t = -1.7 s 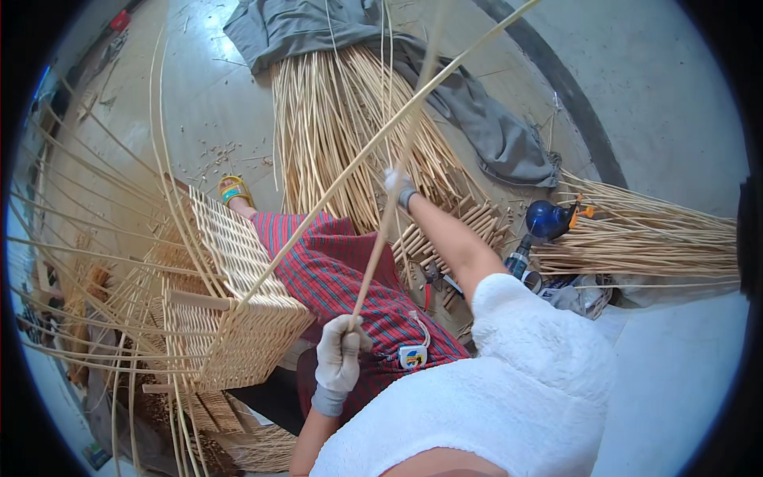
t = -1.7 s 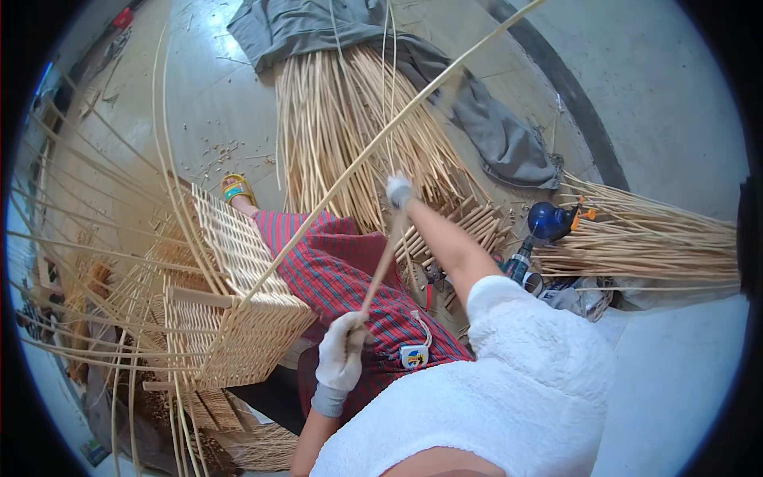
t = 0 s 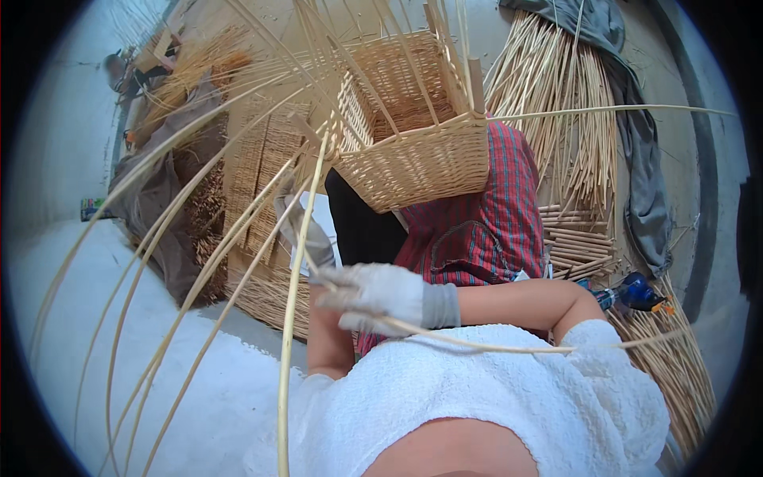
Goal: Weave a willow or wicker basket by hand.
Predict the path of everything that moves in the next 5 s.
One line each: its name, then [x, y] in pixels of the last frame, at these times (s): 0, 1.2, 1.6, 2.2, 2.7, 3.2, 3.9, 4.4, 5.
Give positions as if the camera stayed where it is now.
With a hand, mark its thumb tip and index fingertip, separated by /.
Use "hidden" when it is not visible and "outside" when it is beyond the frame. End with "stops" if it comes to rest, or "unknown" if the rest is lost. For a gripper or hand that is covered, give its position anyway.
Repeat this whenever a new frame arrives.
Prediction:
woven wicker basket: [408, 125] [417, 118] [420, 121] [417, 128] [420, 121] [422, 116] [420, 113] [413, 118] [406, 119]
long willow rod: [411, 329] [276, 349] [287, 349] [300, 354] [428, 295] [420, 281] [510, 144] [537, 123] [401, 92]
left hand: [298, 193]/[282, 182] [287, 183]/[310, 158] [310, 184]/[312, 160] [336, 170]/[328, 142] [367, 156]/[342, 133] [368, 160]/[366, 120] [365, 164]/[366, 132] [389, 152]/[345, 116] [382, 140]/[339, 118]
right hand: [345, 325]/[323, 297] [348, 154]/[360, 144] [355, 155]/[360, 143] [307, 297]/[287, 292] [367, 285]/[370, 272] [354, 251]/[353, 246] [437, 137]/[454, 141] [426, 132]/[439, 132] [404, 135]/[393, 133]

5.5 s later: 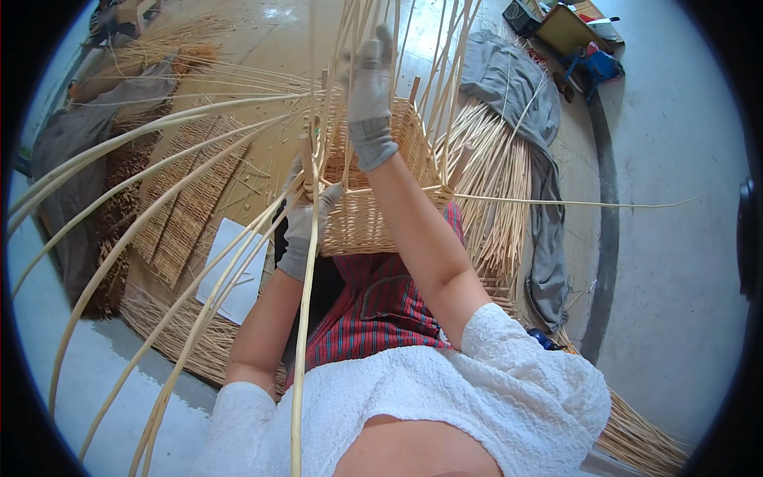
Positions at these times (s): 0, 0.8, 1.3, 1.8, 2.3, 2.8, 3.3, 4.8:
long willow rod: [367, 54] [532, 157] [531, 163] [522, 164] [533, 202] hidden hidden hidden
left hand: [343, 186]/[315, 162] [346, 219]/[354, 184] [327, 212]/[349, 172] [322, 200]/[345, 174] [367, 187]/[362, 164] [383, 176]/[367, 191] [334, 228]/[322, 207] [335, 180]/[339, 178]
right hand: [359, 50]/[375, 34] [469, 169]/[464, 158] [465, 179]/[458, 164] [462, 179]/[457, 164] [472, 188]/[475, 186] [474, 159]/[476, 152] [421, 223]/[411, 232] [422, 183]/[431, 177]

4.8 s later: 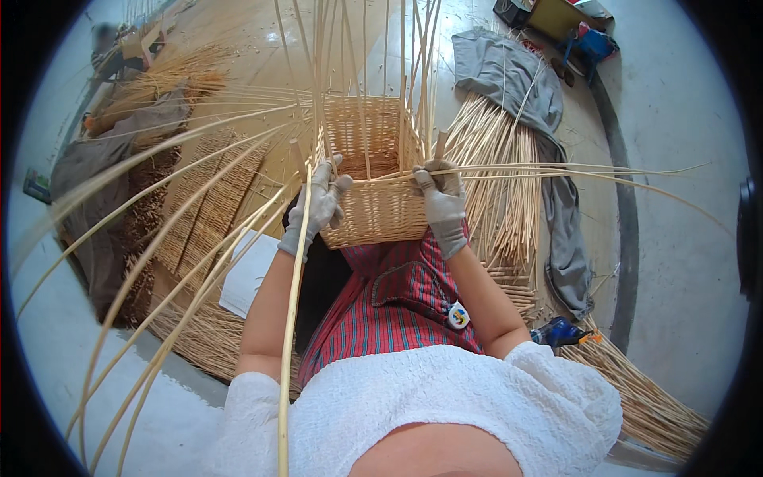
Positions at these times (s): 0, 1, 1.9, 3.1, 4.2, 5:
left hand: [339, 174]/[343, 173] [393, 169]/[394, 161] [299, 217]/[289, 208] [308, 164]/[299, 152] [337, 176]/[316, 162] [377, 167]/[376, 169]
right hand: [418, 168]/[426, 162] [487, 155]/[491, 151] [427, 171]/[428, 159] [437, 151]/[423, 146] [337, 73]/[330, 29] [420, 142]/[422, 118]

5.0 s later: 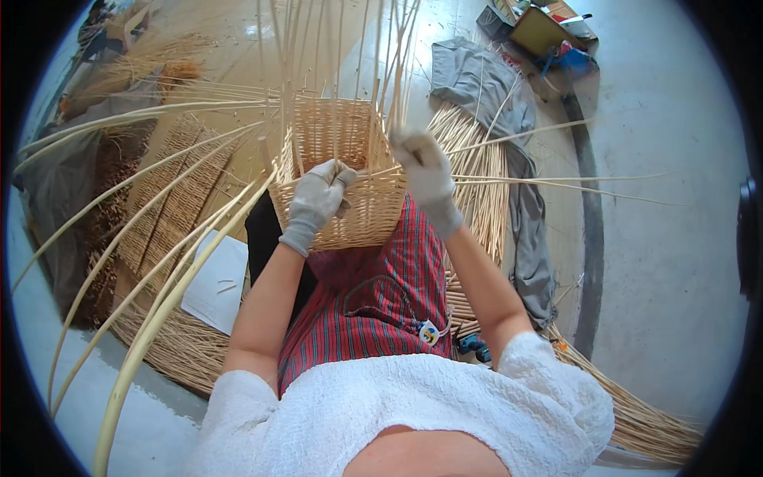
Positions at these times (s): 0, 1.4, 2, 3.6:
left hand: [351, 173]/[349, 175] [374, 191]/[382, 159] [281, 199]/[262, 163] [329, 148]/[324, 163]
right hand: [398, 151]/[402, 126] [432, 155]/[433, 163] [275, 91]/[283, 106] [348, 73]/[352, 45]

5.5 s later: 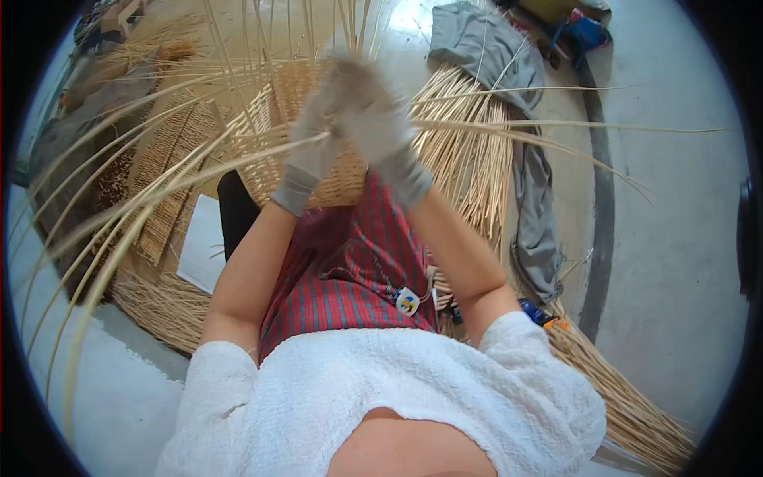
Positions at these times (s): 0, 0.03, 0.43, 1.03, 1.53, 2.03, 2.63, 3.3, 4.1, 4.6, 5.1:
woven wicker basket: [312, 137] [329, 132] [327, 137] [323, 130] [317, 130] [315, 125] [326, 133] [320, 125] [333, 137] [329, 125] [325, 126]
left hand: [357, 113]/[344, 80] [350, 99]/[333, 72] [396, 68]/[378, 35] [218, 165]/[215, 154] [225, 109]/[214, 94] [274, 140]/[259, 128] [289, 127]/[270, 121] [321, 123]/[317, 112] [268, 138]/[263, 121] [279, 135]/[273, 111] [315, 106]/[317, 107]
right hand: [362, 116]/[373, 93] [354, 111]/[374, 92] [363, 105]/[384, 103] [369, 108]/[394, 91] [237, 285]/[249, 267] [356, 118]/[354, 106] [270, 43]/[260, 10] [422, 114]/[425, 107] [208, 205]/[171, 187] [388, 85]/[392, 80] [370, 64]/[384, 36]

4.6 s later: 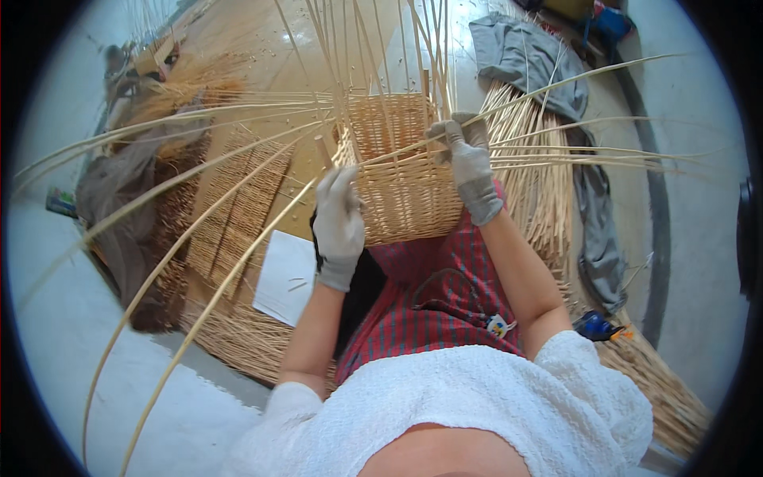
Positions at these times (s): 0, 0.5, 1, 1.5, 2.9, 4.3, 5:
left hand: [350, 183]/[340, 161] [378, 149]/[379, 149] [391, 132]/[382, 135] [430, 145]/[426, 151] [413, 197]/[411, 176] [367, 174]/[346, 164] [356, 160]/[352, 164]
right hand: [448, 122]/[450, 117] [432, 106]/[438, 75] [512, 130]/[516, 124] [515, 62]/[519, 48] [451, 129]/[463, 123] [423, 186]/[419, 180] [353, 64]/[349, 44]

